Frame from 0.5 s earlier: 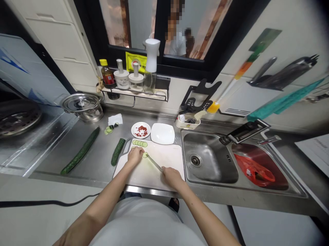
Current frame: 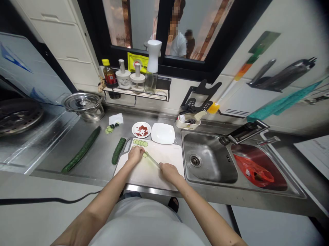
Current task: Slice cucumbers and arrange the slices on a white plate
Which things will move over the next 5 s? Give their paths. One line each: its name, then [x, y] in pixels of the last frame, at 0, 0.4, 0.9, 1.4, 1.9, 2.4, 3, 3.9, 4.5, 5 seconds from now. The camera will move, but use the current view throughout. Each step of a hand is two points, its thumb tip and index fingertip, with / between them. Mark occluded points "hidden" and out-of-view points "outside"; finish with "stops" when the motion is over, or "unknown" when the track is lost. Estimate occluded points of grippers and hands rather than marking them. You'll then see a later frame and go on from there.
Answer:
kitchen knife: [156, 163] [155, 163] [157, 164] [155, 163] [155, 162] [157, 160] [162, 164] stops
cucumber slice: [145, 154] [145, 155] [146, 155] [145, 154] [146, 154] [146, 154] [147, 154] [133, 154] [133, 154] hidden
left hand: [142, 151]/[144, 152] [143, 152]/[144, 152] [142, 153]/[144, 151] [142, 152]/[144, 152] [142, 152]/[144, 151] [142, 152]/[144, 151] [144, 152]/[144, 152] [130, 153]/[131, 153] [131, 152]/[132, 150] [145, 147]/[145, 141]

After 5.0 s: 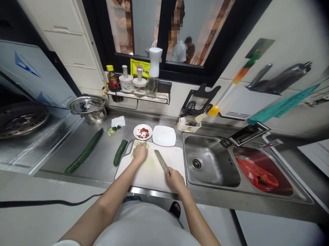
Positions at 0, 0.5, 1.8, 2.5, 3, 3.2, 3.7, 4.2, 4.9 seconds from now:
kitchen knife: [163, 165] [163, 165] [163, 167] [162, 175] [160, 175] [159, 175] [158, 174] [157, 173] [157, 171]
cucumber slice: [147, 146] [147, 146] [149, 159] stops
left hand: [146, 149]/[146, 143] [146, 147]/[147, 144] [145, 158]/[147, 156] [145, 159]/[146, 158] [146, 161]/[147, 159] stops
right hand: [167, 171]/[167, 173] [167, 171]/[167, 173] [168, 174]/[168, 175] [170, 182]/[168, 182] [170, 184]/[166, 182] [169, 185]/[164, 183] [166, 185]/[162, 180] [165, 183]/[161, 179] [164, 182]/[160, 177]

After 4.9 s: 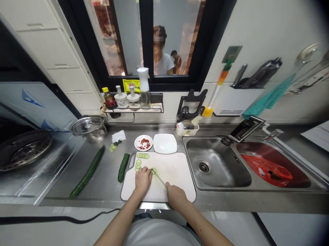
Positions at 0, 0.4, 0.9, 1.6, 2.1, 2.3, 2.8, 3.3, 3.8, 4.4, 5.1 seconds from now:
kitchen knife: [162, 181] [162, 182] [163, 182] [163, 181] [166, 186] [165, 184] [164, 182] [177, 175] [176, 174] stops
cucumber slice: [154, 171] [153, 171] [154, 171] [154, 171] [154, 171] [154, 171] [154, 171] [154, 171] [154, 172] [139, 175] [138, 172]
left hand: [151, 172]/[152, 172] [151, 172]/[152, 172] [152, 172]/[152, 173] [151, 173]/[152, 173] [151, 172]/[151, 174] [151, 172]/[151, 174] [152, 172]/[151, 173] [153, 171]/[151, 171] [153, 170]/[152, 171] [137, 175]/[136, 176] [134, 171]/[136, 171]
right hand: [172, 191]/[167, 187] [172, 191]/[167, 187] [173, 191]/[168, 187] [173, 190]/[168, 187] [177, 200]/[171, 192] [175, 195]/[170, 190] [173, 190]/[169, 189] [183, 183]/[182, 184] [181, 181]/[181, 182] stops

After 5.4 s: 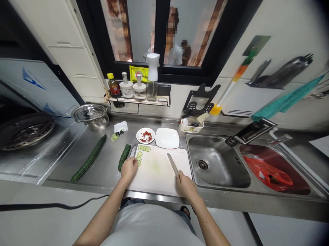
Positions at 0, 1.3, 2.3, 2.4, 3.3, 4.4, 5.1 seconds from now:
kitchen knife: [175, 168] [174, 167] [168, 173] [168, 175] [166, 175] [166, 175] [164, 172]
cucumber slice: [148, 149] [150, 154] [154, 162] stops
left hand: [136, 162]/[137, 162] [148, 152]/[149, 151] [150, 158]/[152, 158] stops
right hand: [178, 175]/[178, 178] [178, 174]/[178, 176] [175, 181]/[174, 183] [174, 182]/[173, 184] [175, 182]/[172, 182] [175, 184]/[171, 182] [172, 180]/[168, 178]

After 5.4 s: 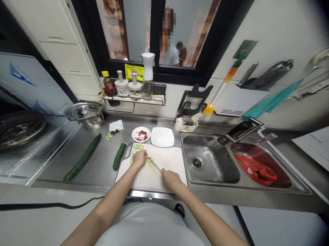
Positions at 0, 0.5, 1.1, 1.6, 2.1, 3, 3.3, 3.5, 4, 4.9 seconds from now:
kitchen knife: [158, 168] [159, 167] [159, 166] [159, 168] [162, 170] [170, 167] stops
cucumber slice: [149, 160] [149, 160] [150, 160] [149, 160] [149, 160] [151, 160] [151, 161] [151, 162] [137, 164] [133, 164]
left hand: [146, 156]/[146, 156] [146, 156]/[146, 156] [146, 156]/[146, 156] [146, 156]/[146, 156] [145, 156]/[146, 156] [148, 158]/[148, 157] [147, 158]/[149, 158] [148, 162]/[149, 160] [134, 163]/[135, 161] [129, 162]/[130, 161]
right hand: [167, 176]/[163, 174] [168, 172]/[165, 172] [168, 172]/[165, 172] [168, 173]/[165, 173] [171, 177]/[169, 177] [173, 173]/[172, 174] stops

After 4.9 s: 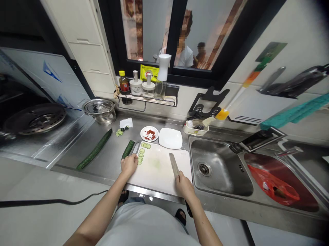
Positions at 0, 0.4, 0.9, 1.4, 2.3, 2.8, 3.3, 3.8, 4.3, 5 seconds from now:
kitchen knife: [175, 167] [175, 168] [175, 168] [175, 168] [175, 169] [169, 172] [166, 174] [166, 172] stops
cucumber slice: [148, 146] [148, 146] [148, 146] [149, 147] [158, 159] stops
left hand: [136, 159]/[137, 159] [137, 159]/[137, 159] [145, 149]/[146, 146] [147, 147]/[147, 146] [158, 155]/[161, 157] [154, 157]/[155, 156] stops
right hand: [178, 175]/[177, 176] [178, 175]/[177, 176] [178, 175]/[177, 177] [178, 176]/[177, 177] [177, 176]/[176, 177] [174, 180]/[173, 180] [174, 184]/[171, 183] [173, 183]/[170, 181] [171, 180]/[168, 178] [171, 180]/[168, 178]

